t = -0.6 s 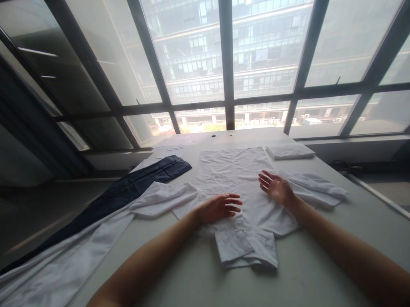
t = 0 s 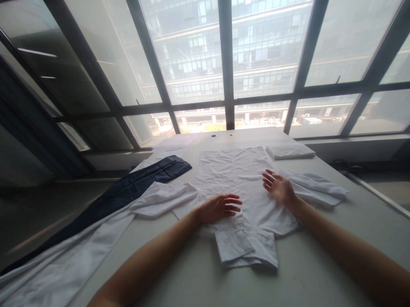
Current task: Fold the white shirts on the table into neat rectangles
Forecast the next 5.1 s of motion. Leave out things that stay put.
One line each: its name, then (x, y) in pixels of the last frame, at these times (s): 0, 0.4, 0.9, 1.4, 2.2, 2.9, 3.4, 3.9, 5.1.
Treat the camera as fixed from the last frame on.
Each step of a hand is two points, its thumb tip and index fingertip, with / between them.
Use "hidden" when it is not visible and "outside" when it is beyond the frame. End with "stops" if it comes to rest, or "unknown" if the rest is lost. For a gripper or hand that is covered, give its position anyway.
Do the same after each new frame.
left hand: (229, 196)/(238, 198) (230, 196)/(238, 198) (225, 186)/(238, 195) (223, 184)/(233, 189) (217, 183)/(227, 183) (217, 211)/(209, 227) (223, 212)/(221, 229) (217, 185)/(227, 197) (239, 239)/(245, 214)
right hand: (271, 176)/(268, 170) (275, 173)/(266, 171) (267, 175)/(257, 174) (287, 173)/(276, 169) (285, 172)/(273, 170) (286, 172)/(274, 170) (265, 189)/(250, 189) (291, 189)/(275, 186) (264, 237)/(251, 218)

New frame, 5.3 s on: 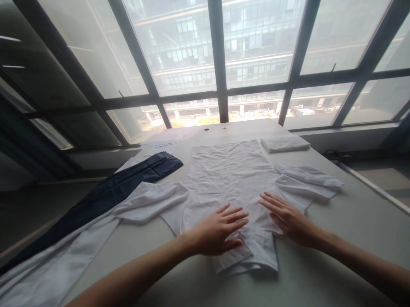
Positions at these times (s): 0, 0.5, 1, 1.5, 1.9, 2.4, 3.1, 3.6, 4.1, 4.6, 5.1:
left hand: (244, 248)/(255, 225) (262, 285)/(282, 261) (264, 290)/(284, 261) (265, 272)/(282, 248) (239, 213)/(239, 196) (213, 204)/(211, 189) (228, 181)/(228, 171) (228, 182)/(229, 172) (216, 180)/(215, 172) (204, 179)/(203, 171) (215, 177)/(221, 175)
right hand: (269, 218)/(259, 204) (269, 221)/(259, 206) (276, 209)/(259, 211) (287, 198)/(277, 193) (243, 190)/(240, 179) (242, 193)/(242, 181) (230, 179)/(228, 168) (245, 174)/(247, 166) (253, 172)/(256, 164) (253, 171)/(255, 164) (258, 160)/(247, 164)

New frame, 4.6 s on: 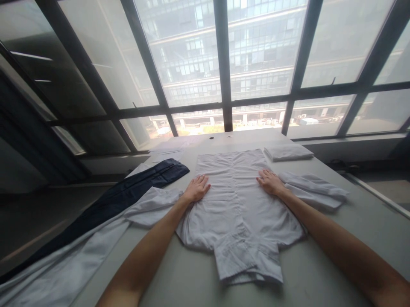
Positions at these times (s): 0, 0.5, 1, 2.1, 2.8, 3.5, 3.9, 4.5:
left hand: (210, 185)/(208, 178) (220, 182)/(226, 181) (208, 180)/(213, 178) (200, 178)/(201, 175) (198, 177)/(198, 173) (199, 178)/(199, 174) (199, 179)/(199, 174) (208, 182)/(208, 177)
right hand: (257, 178)/(259, 171) (262, 168)/(251, 171) (271, 168)/(261, 170) (280, 166)/(271, 165) (282, 167)/(274, 165) (282, 167)/(272, 164) (282, 167)/(272, 165) (261, 174)/(261, 171)

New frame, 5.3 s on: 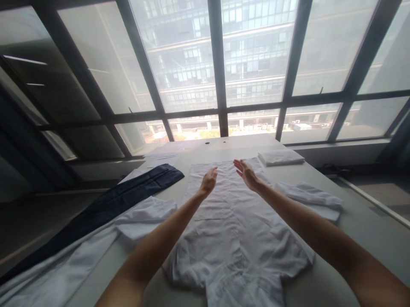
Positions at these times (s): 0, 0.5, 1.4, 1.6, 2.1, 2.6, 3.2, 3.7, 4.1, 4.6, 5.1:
left hand: (216, 170)/(218, 168) (209, 172)/(216, 167) (209, 171)/(218, 168) (198, 170)/(206, 167) (200, 162)/(206, 159) (201, 160)/(206, 160) (211, 157)/(218, 157) (201, 154)/(205, 155) (231, 174)/(231, 170) (234, 178)/(233, 172) (233, 179)/(232, 172)
right hand: (241, 161)/(233, 162) (246, 166)/(241, 164) (238, 166)/(232, 165) (239, 166)/(233, 164) (236, 164)/(230, 162) (250, 156)/(246, 156) (242, 157)/(236, 156) (250, 154)/(247, 154) (250, 155)/(247, 155) (258, 154)/(255, 154) (254, 152)/(251, 154)

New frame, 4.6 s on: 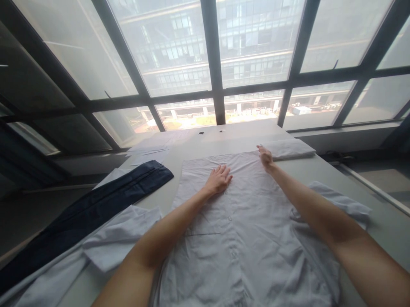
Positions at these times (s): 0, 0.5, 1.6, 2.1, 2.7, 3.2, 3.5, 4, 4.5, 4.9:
left hand: (231, 177)/(230, 169) (231, 178)/(229, 169) (200, 221)/(206, 207) (203, 225)/(206, 205) (204, 221)/(206, 203) (205, 224)/(207, 203) (205, 224)/(206, 204) unknown
right hand: (259, 147)/(255, 147) (255, 145)/(251, 147) (259, 206)/(250, 196) (256, 203)/(255, 190) (256, 200)/(254, 187) (251, 208)/(247, 191) (251, 206)/(248, 189) (252, 206)/(249, 192) stops

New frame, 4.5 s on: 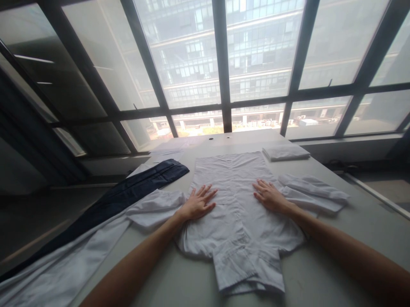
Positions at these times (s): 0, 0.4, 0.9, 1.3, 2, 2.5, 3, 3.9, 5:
right hand: (255, 193)/(253, 184) (255, 193)/(253, 184) (257, 192)/(256, 183) (262, 184)/(262, 176) unknown

